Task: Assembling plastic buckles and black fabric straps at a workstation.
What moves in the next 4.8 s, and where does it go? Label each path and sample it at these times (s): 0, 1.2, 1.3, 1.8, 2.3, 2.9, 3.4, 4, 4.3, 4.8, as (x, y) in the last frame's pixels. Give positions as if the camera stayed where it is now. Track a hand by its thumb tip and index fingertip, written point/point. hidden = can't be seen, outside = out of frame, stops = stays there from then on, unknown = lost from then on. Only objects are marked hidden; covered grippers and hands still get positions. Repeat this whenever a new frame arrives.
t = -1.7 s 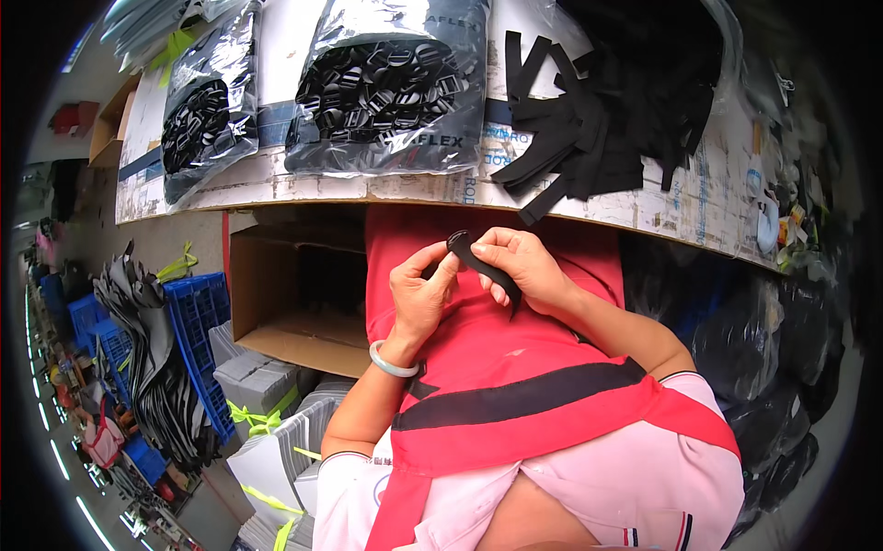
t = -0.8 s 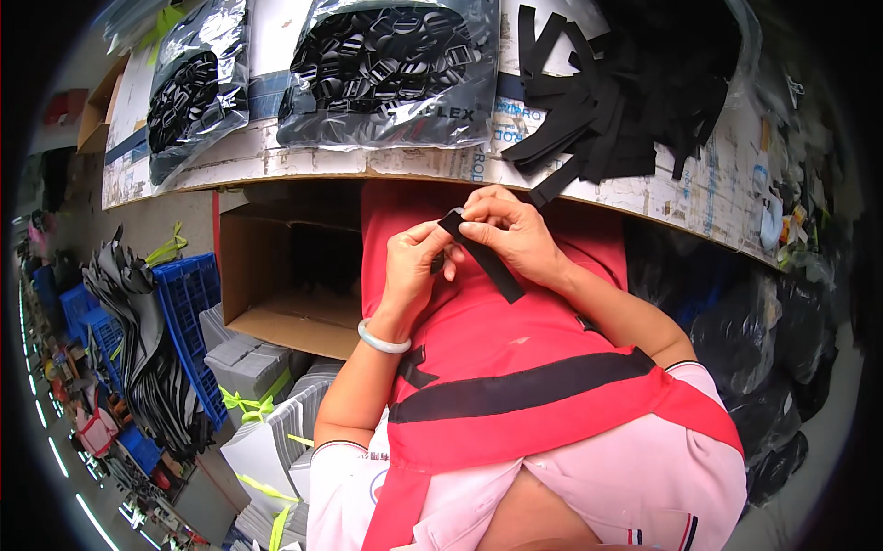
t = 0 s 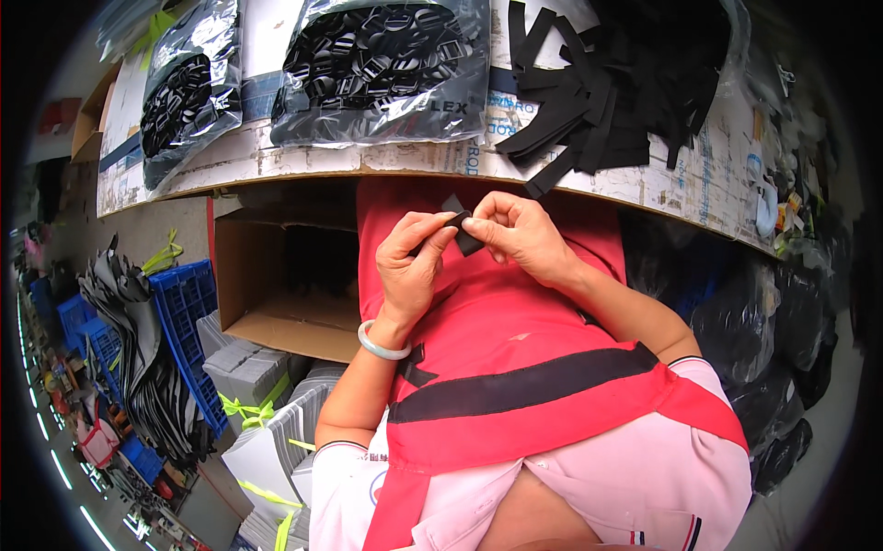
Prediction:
black fabric strap: hidden hidden hidden (597, 126) (499, 277) (490, 264) (464, 243) (460, 250) (456, 256) hidden
black plastic buckle: hidden hidden (326, 275) (433, 233) (449, 232) (443, 227) (450, 224) (463, 258) (459, 261) hidden
left hand: (449, 233)/(450, 216) (278, 296)/(272, 286) (329, 281)/(320, 262) (434, 239)/(435, 218) (454, 251)/(454, 237) (433, 232)/(449, 225) (444, 234)/(446, 219) (451, 267)/(455, 253) (445, 267)/(451, 257) (307, 256)/(298, 231)
right hand: (469, 222)/(478, 233) (557, 195)/(556, 167) (555, 191)/(553, 168) (617, 127)/(617, 113) (463, 235)/(463, 248) (459, 230)/(453, 231) (469, 238)/(475, 231) (472, 222)/(468, 220) (462, 231)/(469, 222) (453, 263)/(449, 253)

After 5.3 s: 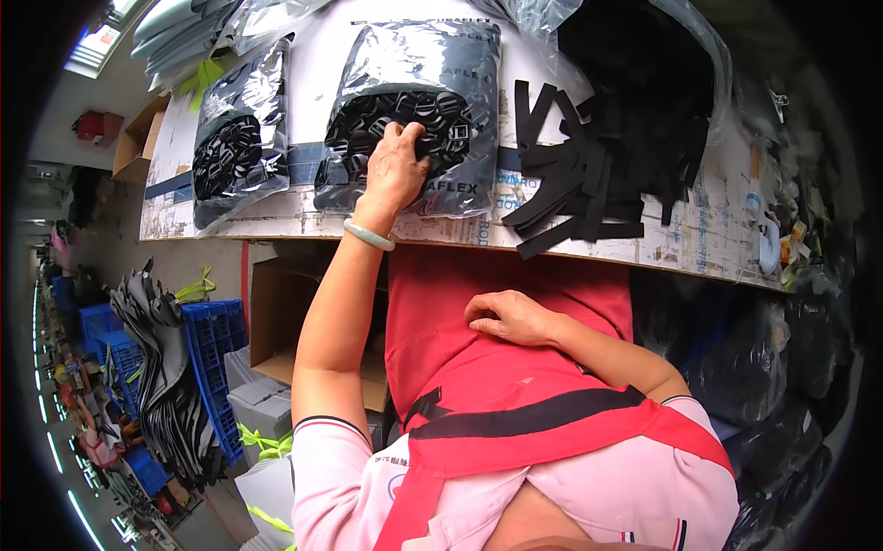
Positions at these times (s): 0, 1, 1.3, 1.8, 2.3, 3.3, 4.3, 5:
handful of black plastic buckles: (404, 135) (424, 180) (439, 252) (462, 323) (450, 303) (445, 300) (458, 311) hidden
black fabric strap: (548, 238) (548, 238) (548, 238) (548, 238) (533, 247) (515, 315) (487, 297) (479, 314)
black plastic buckle: hidden hidden (454, 262) (467, 274) (474, 276) (479, 278) (479, 283) (477, 334)
left hand: (422, 161)/(419, 132) (404, 143)/(422, 142) (418, 216)/(435, 218) (466, 287)/(471, 283) (470, 288)/(472, 287) (471, 297)/(468, 288) (475, 290)/(477, 281) (469, 331)/(474, 324)
right hand: (476, 325)/(472, 316) (439, 212)/(434, 195) (470, 259)/(457, 261) (478, 276)/(476, 279) (534, 259)/(531, 248) (493, 283)/(492, 269) (489, 290)/(492, 276) (489, 293)/(487, 298)

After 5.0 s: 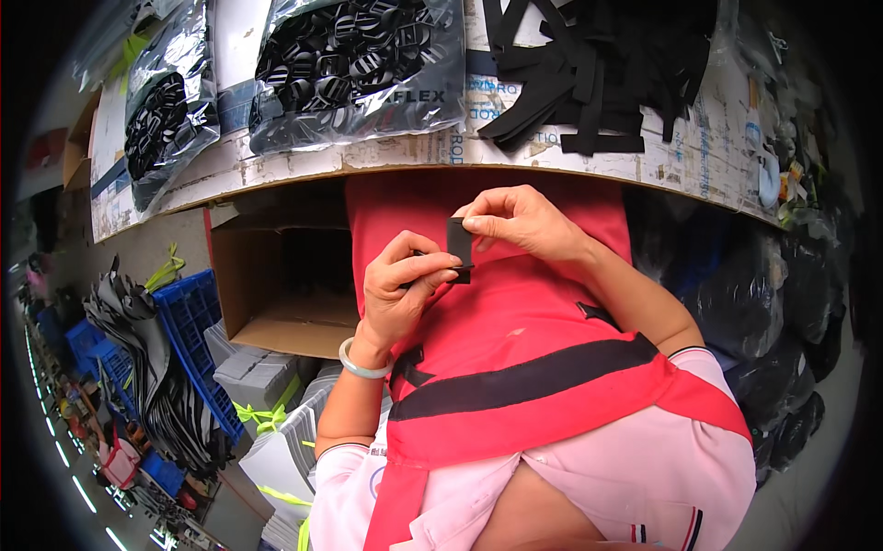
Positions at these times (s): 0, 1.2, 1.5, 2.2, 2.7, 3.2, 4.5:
handful of black plastic buckles: hidden hidden (288, 335) (423, 297) (429, 276) (435, 270) (432, 265)
black fabric strap: (459, 248) (430, 278) hidden hidden hidden hidden hidden
black plastic buckle: (459, 273) (435, 304) hidden hidden hidden hidden hidden
black fabric strap: (603, 143) (603, 143) (603, 143) (603, 143) (575, 142) (511, 169) (492, 250)
black plastic buckle: hidden hidden hidden (437, 262) (446, 242) (453, 234) (456, 220)
left hand: (449, 270)/(454, 261) (421, 306)/(424, 297) (317, 319)/(303, 295) (426, 255)/(451, 270) (438, 246)/(444, 255) (446, 236)/(454, 241) (442, 226)/(450, 215)
right hand: (469, 221)/(467, 228) (441, 253)/(445, 244) (441, 257)/(440, 259) (454, 257)/(436, 249) (575, 152)/(582, 134) (526, 178)/(522, 157) (468, 217)/(458, 217)

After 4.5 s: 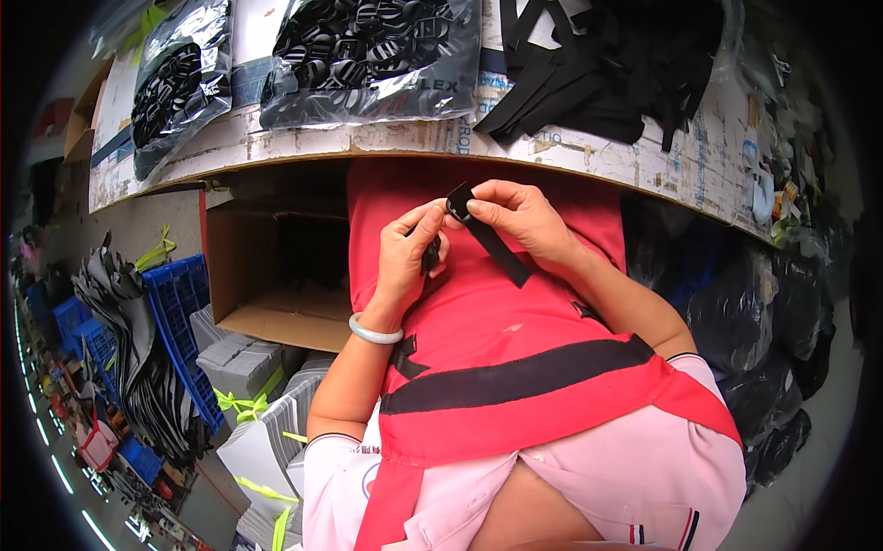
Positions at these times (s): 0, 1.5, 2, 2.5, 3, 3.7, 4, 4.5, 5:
handful of black plastic buckles: (430, 253) hidden (317, 324) (425, 263) (430, 272) (432, 247) (449, 241) (444, 242) (440, 243)
black fabric strap: (491, 242) (474, 241) (349, 285) hidden hidden hidden hidden hidden hidden
black plastic buckle: (458, 209) (479, 270) (350, 305) hidden hidden hidden hidden hidden hidden
black fabric strap: hidden hidden hidden hidden hidden (545, 121) (517, 236) (493, 230) (470, 207)
black plastic buckle: hidden hidden hidden hidden (449, 235) (431, 204) (454, 189) stops
left hand: (443, 215)/(452, 205) (466, 278)/(474, 266) (341, 308)/(334, 287) (457, 280)/(435, 207) (438, 230)/(456, 247) (441, 209)/(439, 211) (449, 204)/(463, 210) (453, 212)/(453, 198) (449, 199)/(456, 195)
right hand: (470, 207)/(460, 207) (483, 212)/(483, 216) (442, 243)/(439, 228) (435, 258)/(425, 244) (474, 229)/(462, 222) (558, 122)/(555, 104) (489, 195)/(484, 203) (472, 189)/(463, 196) (482, 208)/(478, 200)

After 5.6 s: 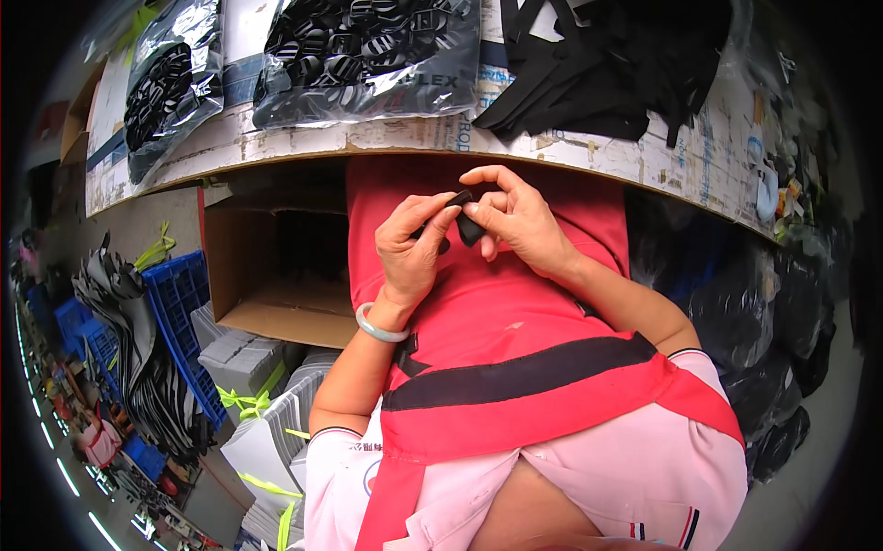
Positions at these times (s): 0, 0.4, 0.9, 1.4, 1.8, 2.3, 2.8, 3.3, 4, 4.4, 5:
handful of black plastic buckles: (439, 242) (442, 271) (365, 293) (303, 312) (429, 258) (417, 251) (428, 257) (447, 245) (444, 248) stops
black fabric strap: (469, 220) (466, 239) (467, 249) (325, 245) hidden hidden hidden hidden hidden hidden hidden
black plastic buckle: (459, 201) (469, 242) (472, 260) hidden hidden hidden hidden hidden hidden hidden hidden
black fabric strap: hidden hidden hidden hidden hidden hidden (542, 141) (521, 236) (507, 239) (469, 209) (470, 216)
black plastic buckle: hidden hidden hidden hidden hidden (451, 237) (444, 226) (462, 203) (463, 204) (459, 195) (461, 204)
left hand: (454, 213)/(453, 195) (456, 247)/(463, 233) (461, 267)/(467, 253) (327, 292)/(306, 259) (452, 260)/(439, 192) (448, 247)/(448, 220) (426, 215)/(444, 226) (451, 210)/(467, 209) (459, 220)/(462, 201) (453, 198)/(461, 195) (457, 215)/(458, 201)
right hand: (472, 206)/(464, 188) (477, 213)/(475, 223) (474, 223)/(480, 216) (442, 239)/(438, 226) (440, 255)/(442, 255) (466, 220)/(467, 234) (531, 168)/(537, 138) (498, 201)/(488, 191) (482, 192)/(473, 193) (482, 219)/(478, 213) (478, 199)/(475, 191)

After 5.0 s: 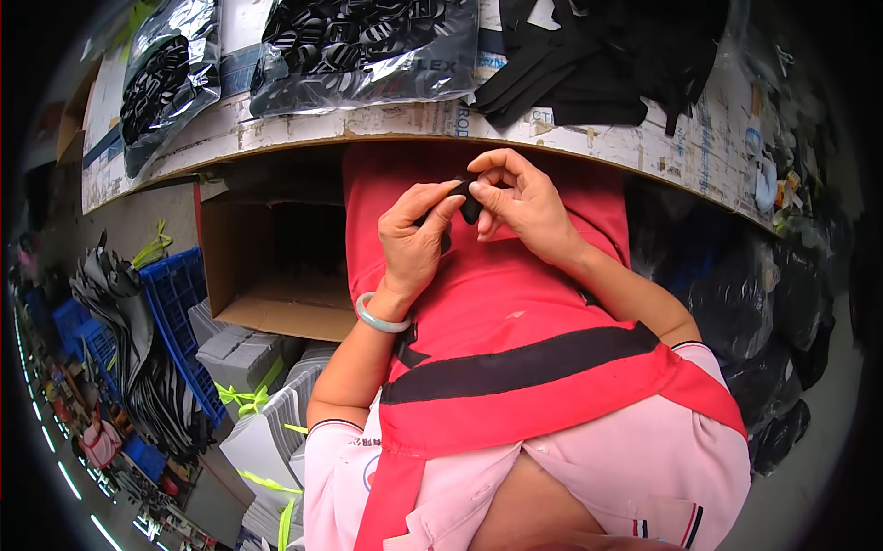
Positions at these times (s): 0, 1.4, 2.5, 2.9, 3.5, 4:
handful of black plastic buckles: (443, 240) (391, 271) (418, 244) (421, 247) (426, 243) hidden
black fabric strap: hidden hidden hidden hidden (542, 138) (521, 235)
black plastic buckle: hidden hidden (427, 227) (428, 218) (438, 209) (467, 182)
black fabric strap: hidden hidden hidden hidden (570, 142) (543, 126)
left hand: (456, 202)/(456, 187) (418, 273)/(395, 208) (423, 224)/(424, 224) (427, 221)/(436, 220) (430, 205)/(446, 217) (465, 197)/(474, 190)
right hand: (477, 184)/(474, 177) (422, 265)/(419, 263) (478, 146)/(477, 133) (510, 175)/(500, 164) (553, 164)/(552, 142) (501, 194)/(499, 203)

